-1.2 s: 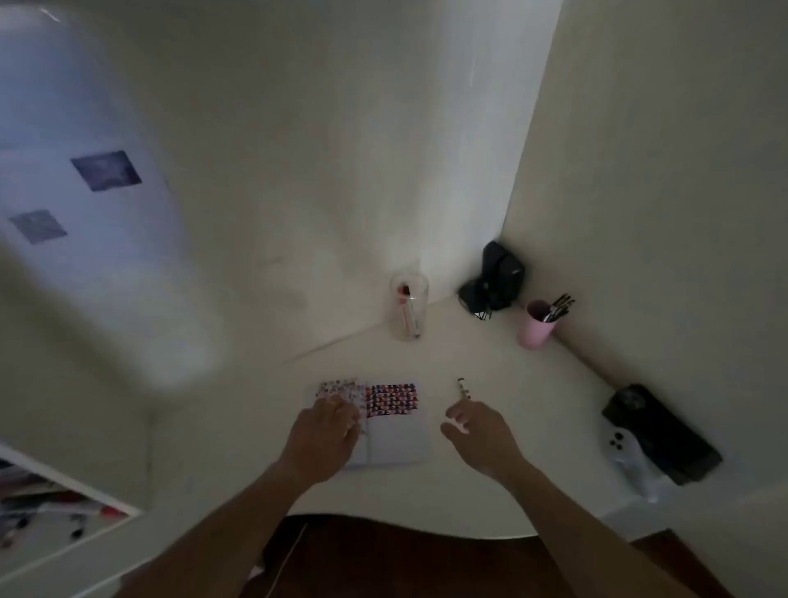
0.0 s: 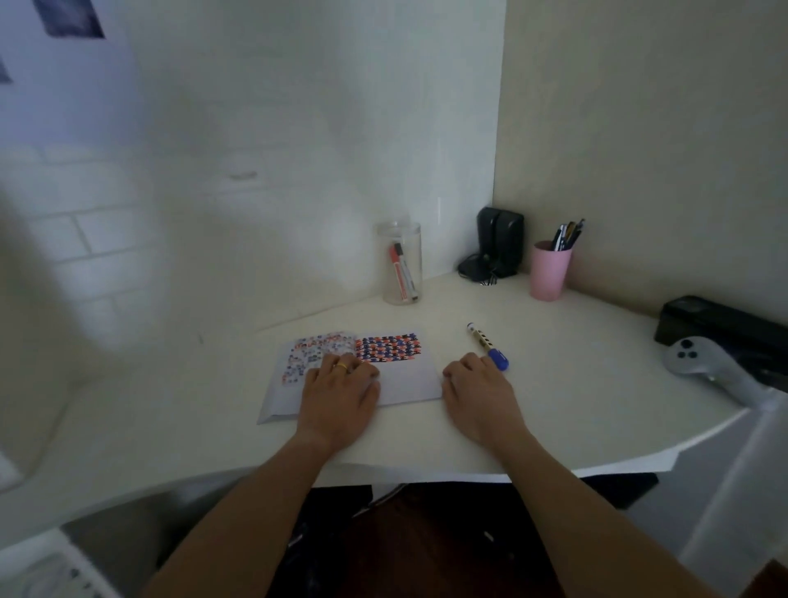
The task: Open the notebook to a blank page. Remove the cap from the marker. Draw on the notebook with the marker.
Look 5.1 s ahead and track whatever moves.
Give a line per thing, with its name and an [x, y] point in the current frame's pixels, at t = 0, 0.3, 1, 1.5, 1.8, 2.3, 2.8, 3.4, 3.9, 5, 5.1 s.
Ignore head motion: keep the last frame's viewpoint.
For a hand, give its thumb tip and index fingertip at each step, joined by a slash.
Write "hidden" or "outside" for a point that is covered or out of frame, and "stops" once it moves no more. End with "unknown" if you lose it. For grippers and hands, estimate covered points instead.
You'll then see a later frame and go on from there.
white marker with blue end: [484, 342] [484, 342] [432, 319] [435, 314] [430, 317] [429, 319] [427, 320] [459, 302] [460, 324] [464, 338] [464, 338]
blue marker cap: [499, 359] [499, 359] [442, 345] [391, 326] [387, 326] [390, 325] [390, 326] [380, 325] [379, 340] stops
left hand: [373, 383]/[371, 379] [375, 384]/[373, 378] [386, 368]/[375, 367] [393, 327]/[389, 319] [392, 328]/[390, 331] [391, 326]/[382, 339] [387, 333]/[379, 334] [388, 322]/[391, 326] [388, 342]/[395, 339] stops
right hand: [449, 377]/[451, 380] [444, 374]/[446, 375] [427, 321]/[432, 307] [407, 312]/[409, 321] [402, 313]/[399, 326] [401, 313]/[397, 329] [399, 314]/[401, 328] [434, 294]/[429, 303] [426, 329]/[424, 329] [426, 343]/[431, 348] [424, 343]/[429, 346]

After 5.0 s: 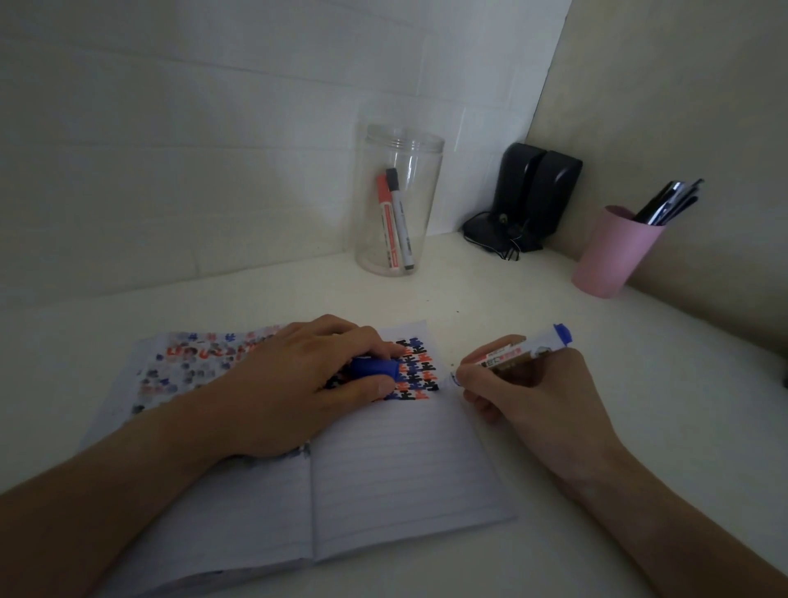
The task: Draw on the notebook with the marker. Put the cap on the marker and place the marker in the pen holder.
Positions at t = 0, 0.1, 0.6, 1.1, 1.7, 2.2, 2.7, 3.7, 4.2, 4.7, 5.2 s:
white marker with blue end: [513, 354] [513, 354] [519, 353] [510, 359] [528, 333] [487, 297] [471, 300] [447, 321] [408, 360] [407, 372] [439, 94]
blue marker cap: [373, 369] [374, 369] [375, 370] [373, 369] [374, 368] [373, 351] [354, 316] [367, 316] [355, 312] [434, 303] [499, 94]
left hand: [396, 381]/[410, 364] [396, 383]/[410, 366] [394, 382]/[408, 365] [393, 381]/[407, 363] [392, 378]/[403, 358] [371, 351]/[393, 343] [355, 329]/[361, 303] [369, 314]/[367, 315] [357, 290]/[367, 297] [340, 323]/[342, 328] [319, 307]/[323, 314]
right hand: [462, 368]/[468, 377] [459, 368]/[465, 375] [463, 366]/[467, 372] [453, 373]/[458, 374] [479, 335]/[475, 346] [473, 292]/[458, 289] [473, 302]/[451, 294] [453, 322]/[429, 317] [400, 364]/[391, 339] [422, 337]/[423, 285] [465, 99]/[515, 75]

